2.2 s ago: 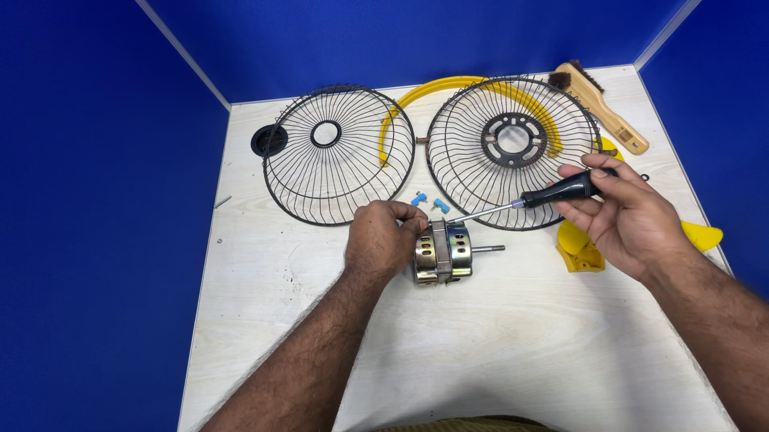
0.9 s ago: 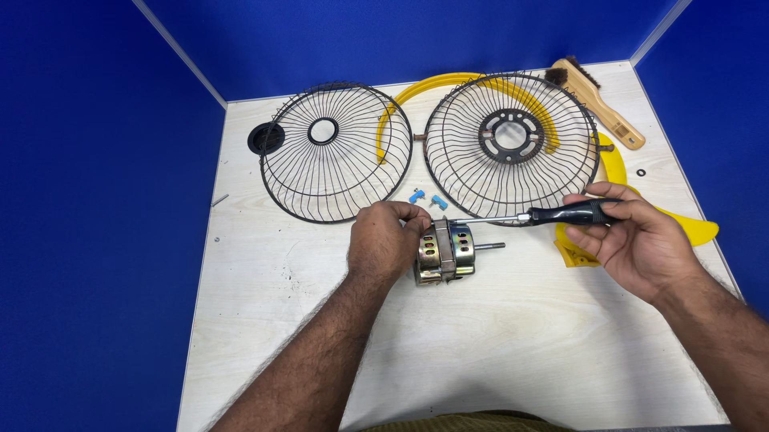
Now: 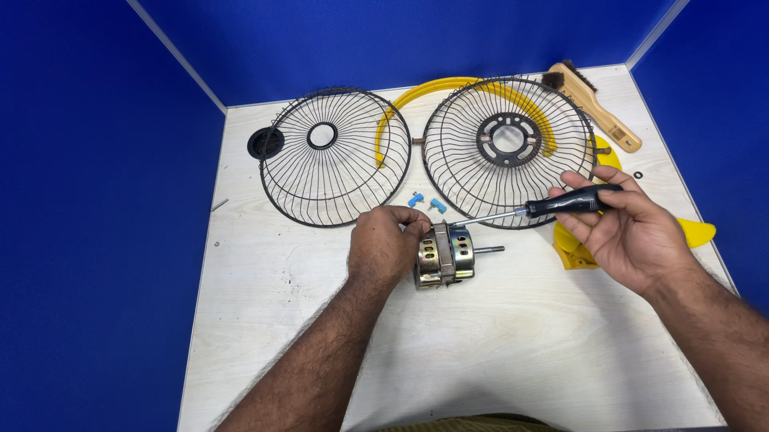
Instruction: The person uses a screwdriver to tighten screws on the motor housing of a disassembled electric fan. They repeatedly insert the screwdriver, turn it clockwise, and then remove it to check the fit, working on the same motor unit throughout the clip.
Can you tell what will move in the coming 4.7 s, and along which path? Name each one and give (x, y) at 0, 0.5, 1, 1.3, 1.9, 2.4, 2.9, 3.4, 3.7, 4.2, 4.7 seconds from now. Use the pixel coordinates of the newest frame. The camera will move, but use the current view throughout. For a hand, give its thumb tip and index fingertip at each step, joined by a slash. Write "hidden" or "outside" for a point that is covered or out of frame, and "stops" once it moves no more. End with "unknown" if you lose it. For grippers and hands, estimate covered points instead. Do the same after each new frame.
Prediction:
right hand: (610, 190)/(596, 172) (609, 184)/(588, 169) (609, 189)/(591, 174) (609, 186)/(584, 174) (607, 181)/(583, 167) (612, 182)/(587, 169) (614, 179)/(579, 175) (617, 184)/(589, 171) (616, 176)/(586, 175) (615, 177)/(584, 170) (617, 176)/(584, 168)

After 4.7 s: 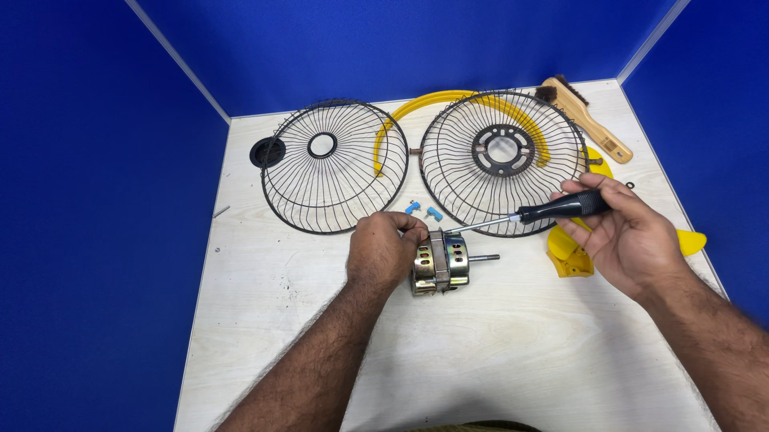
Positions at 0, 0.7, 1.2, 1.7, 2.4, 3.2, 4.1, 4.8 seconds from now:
right hand: (612, 186)/(580, 178) (618, 183)/(582, 176) (616, 180)/(581, 175) (621, 175)/(583, 168) (609, 190)/(581, 181) (601, 193)/(585, 172) (595, 190)/(582, 181) (601, 201)/(584, 175)

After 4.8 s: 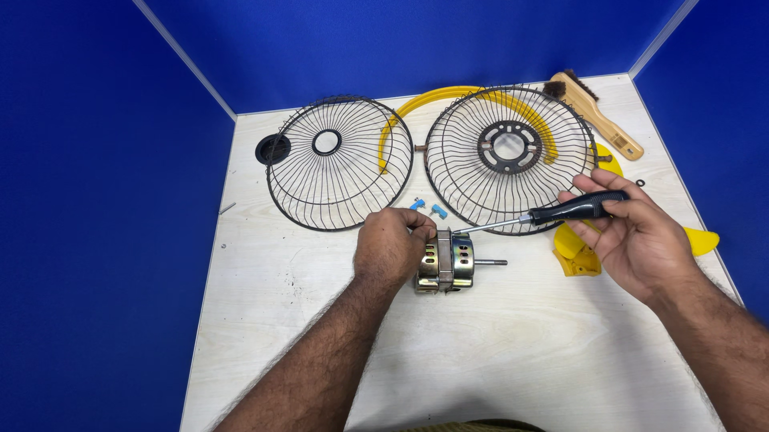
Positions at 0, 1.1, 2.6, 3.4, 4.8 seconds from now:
right hand: (612, 198)/(595, 171) (623, 180)/(585, 188) (613, 192)/(593, 176) stops

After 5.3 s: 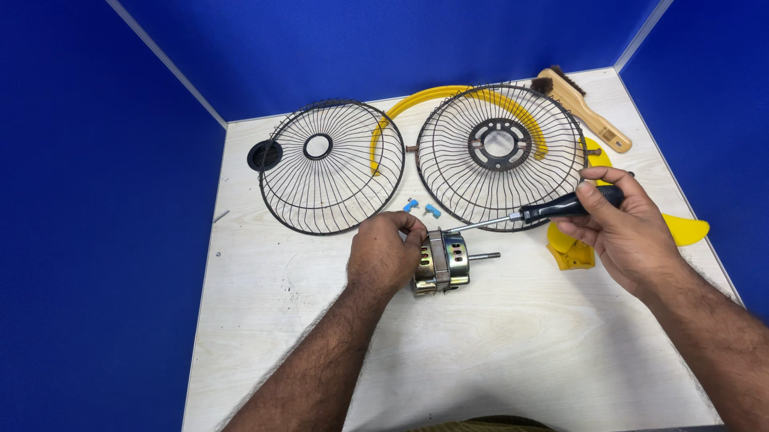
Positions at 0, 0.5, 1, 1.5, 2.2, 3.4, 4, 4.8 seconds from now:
right hand: (587, 191)/(581, 179) (602, 181)/(574, 182) (602, 182)/(573, 182) (603, 192)/(577, 186) (597, 190)/(574, 193) (606, 195)/(578, 184) (604, 185)/(571, 191) (593, 196)/(574, 188)

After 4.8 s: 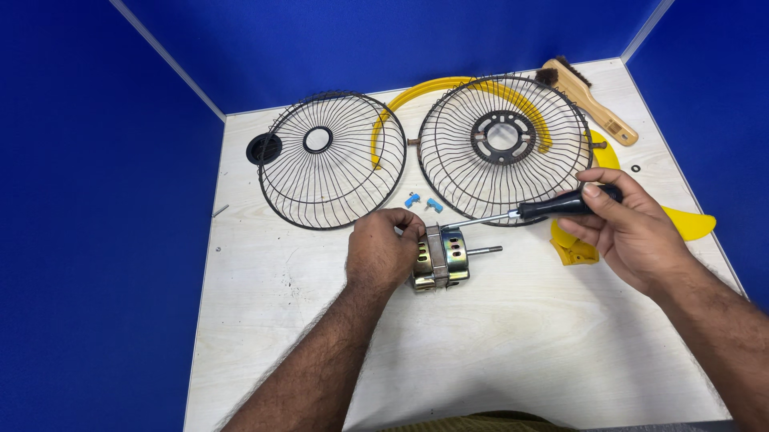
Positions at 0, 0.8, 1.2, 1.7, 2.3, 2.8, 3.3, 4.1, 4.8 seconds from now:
black-handled screwdriver: (530, 211) (530, 210) (529, 210) (529, 212) (527, 212) (526, 208) (525, 207) (563, 229) (509, 250)
left hand: (418, 227)/(419, 236) (419, 228)/(418, 235) (418, 228)/(419, 236) (417, 229)/(417, 237) (417, 227)/(417, 236) (415, 228)/(416, 236) (417, 229)/(416, 236) (446, 254)/(416, 241) (441, 315)/(410, 230)
right hand: (597, 191)/(578, 182) (610, 183)/(575, 171) (612, 175)/(569, 185) (611, 177)/(571, 196) (595, 185)/(571, 202) (588, 187)/(573, 184) (583, 180)/(569, 184) (587, 265)/(557, 241) (482, 273)/(488, 273)

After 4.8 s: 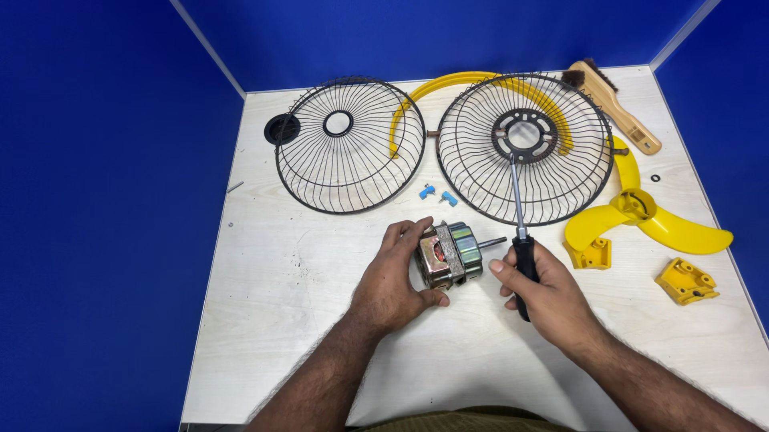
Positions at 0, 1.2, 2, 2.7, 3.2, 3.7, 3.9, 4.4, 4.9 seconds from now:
black-handled screwdriver: (523, 246) (319, 282) stops
long silver screw: (236, 187) (236, 187) (226, 200) (244, 212) (298, 230) (482, 221) (476, 224) (462, 234) (473, 232)
left hand: (451, 306)/(425, 219) (236, 285)/(211, 233) (235, 275)/(214, 227) (233, 263)/(231, 248) (228, 248)/(234, 244) (353, 234)/(367, 236) (378, 236)/(389, 236) (403, 237)/(411, 235) (405, 233)/(412, 228)
right hand: (494, 267)/(500, 268) (330, 285)/(307, 270) (220, 206)/(211, 182) (250, 207)/(243, 192) (293, 242)/(296, 236) (473, 234)/(466, 221) (483, 223)/(481, 219) (473, 235)/(470, 234) (481, 228)/(477, 224)

